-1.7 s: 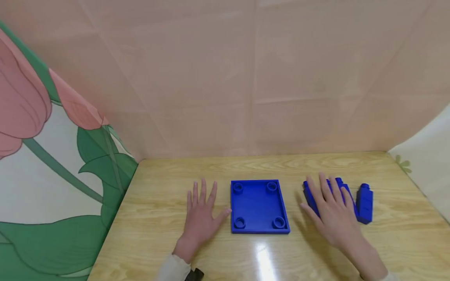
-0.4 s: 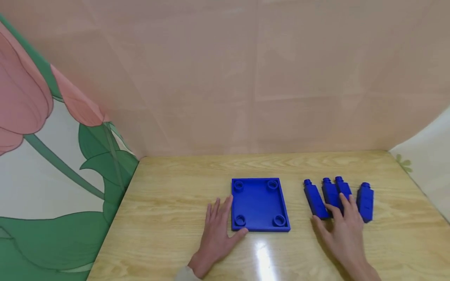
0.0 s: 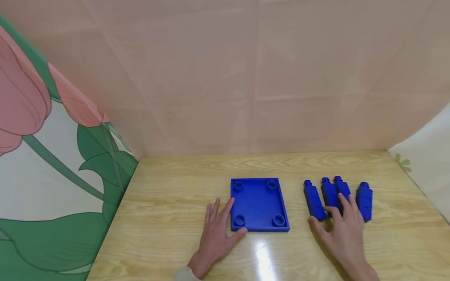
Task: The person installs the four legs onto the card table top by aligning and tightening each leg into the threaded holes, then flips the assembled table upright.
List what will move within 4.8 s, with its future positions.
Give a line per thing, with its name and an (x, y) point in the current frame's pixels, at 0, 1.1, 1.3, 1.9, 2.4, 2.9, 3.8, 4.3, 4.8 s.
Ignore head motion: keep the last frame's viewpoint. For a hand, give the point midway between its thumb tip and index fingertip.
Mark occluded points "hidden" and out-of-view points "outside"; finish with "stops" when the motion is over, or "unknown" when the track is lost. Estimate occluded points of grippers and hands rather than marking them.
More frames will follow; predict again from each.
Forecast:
blue plastic table leg: (314, 201) (314, 204) (315, 203) (304, 181) (270, 171) (250, 170) (240, 175) stops
right hand: (327, 215) (334, 204) (336, 203) (323, 177) (283, 166) (259, 162) (244, 165) stops

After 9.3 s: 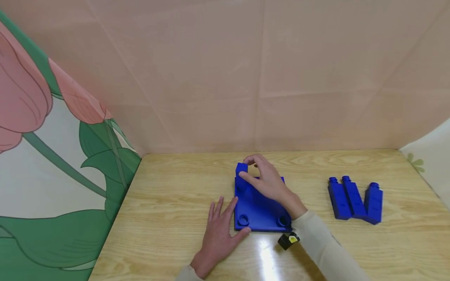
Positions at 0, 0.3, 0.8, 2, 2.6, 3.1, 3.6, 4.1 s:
right hand: (250, 168) (249, 166) (251, 168) (258, 168) (316, 189) (351, 201) (353, 206) (348, 208)

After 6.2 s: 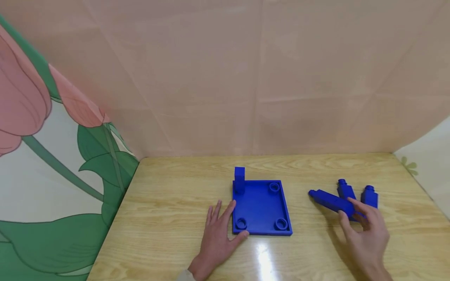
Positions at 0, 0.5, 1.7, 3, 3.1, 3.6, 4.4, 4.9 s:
blue plastic table leg: (333, 202) (330, 196) (279, 176) stops
right hand: (354, 208) (352, 194) (290, 167) (292, 165) (291, 166) (288, 169) stops

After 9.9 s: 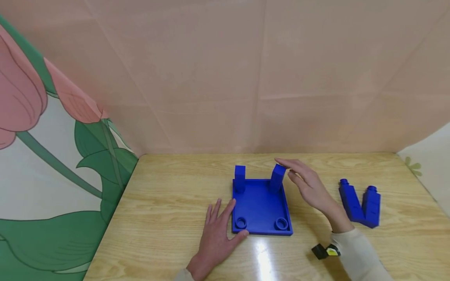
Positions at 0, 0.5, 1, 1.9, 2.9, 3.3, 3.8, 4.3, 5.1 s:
right hand: (291, 166) (291, 170) (291, 173) (289, 170) (310, 184) (348, 197) (367, 208) (365, 209) (356, 211)

